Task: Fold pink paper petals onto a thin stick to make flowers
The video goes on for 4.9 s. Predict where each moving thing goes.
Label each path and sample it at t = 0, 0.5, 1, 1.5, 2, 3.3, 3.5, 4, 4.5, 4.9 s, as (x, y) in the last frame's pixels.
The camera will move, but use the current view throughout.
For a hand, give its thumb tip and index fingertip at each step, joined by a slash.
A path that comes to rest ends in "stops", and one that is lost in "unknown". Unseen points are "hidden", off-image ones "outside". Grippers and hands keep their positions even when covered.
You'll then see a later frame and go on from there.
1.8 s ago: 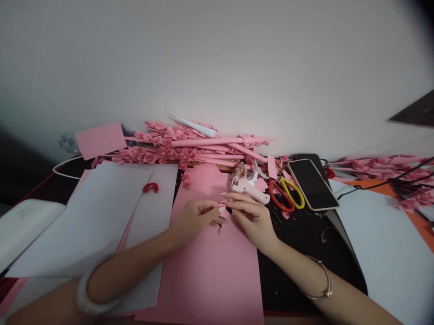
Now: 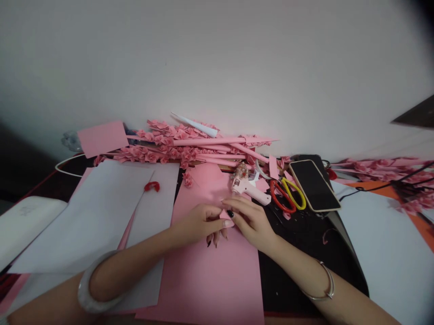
small folded pink paper piece: (225, 216) (225, 216) (229, 226) (229, 222) (228, 223) (226, 215) (226, 215) (222, 208) stops
left hand: (233, 223)/(228, 236) (230, 217)/(224, 234) (232, 228)/(228, 240) (236, 224)/(232, 237) (233, 226)/(231, 234) (227, 219)/(229, 228) (230, 221)/(231, 230) (230, 213)/(234, 221) (229, 210)/(233, 216) (228, 209)/(233, 216)
right hand: (232, 213)/(222, 204) (231, 213)/(219, 207) (225, 218)/(227, 222) (240, 212)/(225, 222) (226, 213)/(236, 222) (226, 213)/(226, 215) (227, 213)/(229, 220) (242, 212)/(222, 207) (242, 214)/(222, 206) (243, 211)/(224, 210)

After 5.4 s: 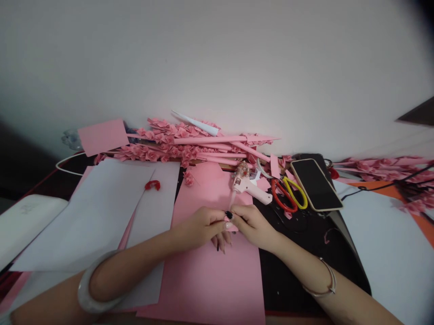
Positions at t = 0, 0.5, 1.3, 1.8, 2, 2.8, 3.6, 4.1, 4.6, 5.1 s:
small folded pink paper piece: (230, 223) (228, 213) (226, 220) (225, 224) (227, 220) (227, 207) (224, 208) (220, 202) (230, 224) (231, 223)
left hand: (233, 224)/(231, 234) (229, 218)/(220, 229) (224, 225)/(215, 228) (222, 229)/(221, 234) (225, 220)/(224, 232) (228, 210)/(232, 216) (227, 203)/(228, 216) (228, 205)/(229, 210) (235, 228)/(235, 237) (234, 226)/(231, 236)
right hand: (228, 214)/(239, 229) (240, 203)/(248, 221) (229, 222)/(234, 230) (231, 223)/(233, 230) (231, 220)/(235, 228) (233, 208)/(239, 222) (235, 212)/(223, 202) (235, 214)/(222, 200) (231, 213)/(239, 225) (229, 213)/(224, 213)

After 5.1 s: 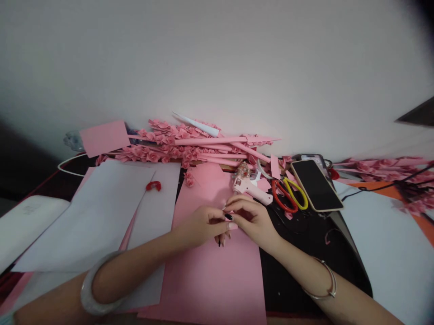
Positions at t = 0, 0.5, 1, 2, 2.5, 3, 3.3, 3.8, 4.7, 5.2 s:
small folded pink paper piece: (231, 224) (230, 221) (229, 218) (231, 219) (228, 214) (225, 211) (224, 210) (228, 214) (227, 210) (227, 211)
left hand: (235, 226)/(231, 237) (234, 221)/(229, 233) (235, 221)/(228, 232) (235, 220)/(229, 231) (234, 216)/(229, 228) (231, 211)/(228, 224) (230, 210)/(229, 222) (233, 214)/(230, 225) (228, 210)/(227, 210) (226, 210)/(225, 207)
right hand: (229, 214)/(225, 214) (240, 210)/(225, 218) (235, 211)/(229, 213) (236, 204)/(238, 220) (231, 209)/(230, 215) (239, 211)/(223, 207) (237, 214)/(222, 208) (237, 206)/(234, 215) (237, 206)/(237, 211) (234, 208)/(233, 210)

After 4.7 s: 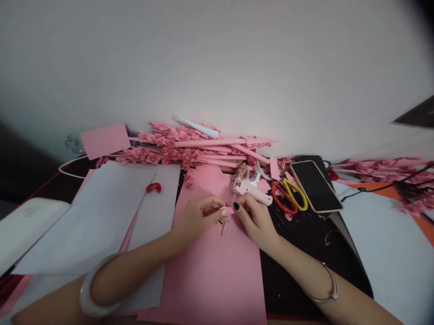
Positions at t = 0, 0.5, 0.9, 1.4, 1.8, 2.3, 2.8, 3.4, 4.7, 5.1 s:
left hand: (227, 211)/(227, 211) (226, 211)/(225, 208) (225, 207)/(226, 206) (227, 212)/(222, 212) (226, 210)/(221, 214) (222, 211)/(221, 218) (225, 208)/(224, 209) (230, 226)/(228, 217) (231, 228)/(227, 223) (231, 228)/(227, 225)
right hand: (237, 207)/(237, 212) (234, 209)/(233, 211) (236, 208)/(234, 210) (233, 210)/(231, 213) (232, 212)/(228, 213) (234, 214)/(227, 217) (234, 209)/(239, 217) (233, 219)/(238, 225) (230, 215)/(238, 230) (229, 216)/(235, 231)

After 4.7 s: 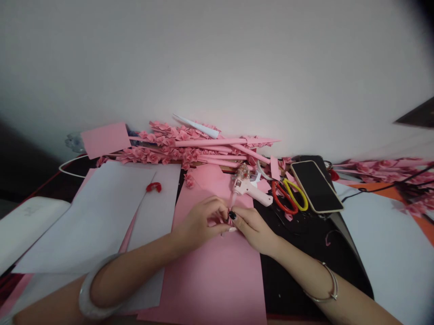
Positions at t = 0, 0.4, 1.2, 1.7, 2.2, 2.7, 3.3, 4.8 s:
left hand: (232, 228)/(227, 223) (231, 228)/(228, 225) (233, 224)/(221, 229) (230, 213)/(228, 226) (232, 214)/(228, 227) (230, 213)/(227, 228) stops

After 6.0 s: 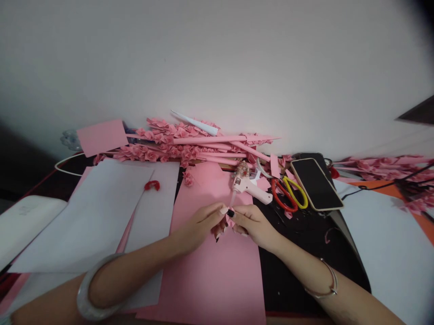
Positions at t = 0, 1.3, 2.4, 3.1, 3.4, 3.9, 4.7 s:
small folded pink paper piece: (229, 219) (227, 216) (229, 218) (232, 221) (231, 220) (227, 211) (226, 208)
left hand: (227, 208)/(226, 225) (227, 212)/(222, 227) (227, 210)/(227, 237) (233, 216)/(226, 229) (233, 218)/(224, 231) (222, 211)/(225, 216) (227, 212)/(227, 206)
right hand: (231, 210)/(230, 231) (232, 211)/(227, 210) (235, 213)/(244, 226) (233, 215)/(238, 229) (233, 212)/(238, 228) (231, 210)/(235, 225) (228, 210)/(235, 224)

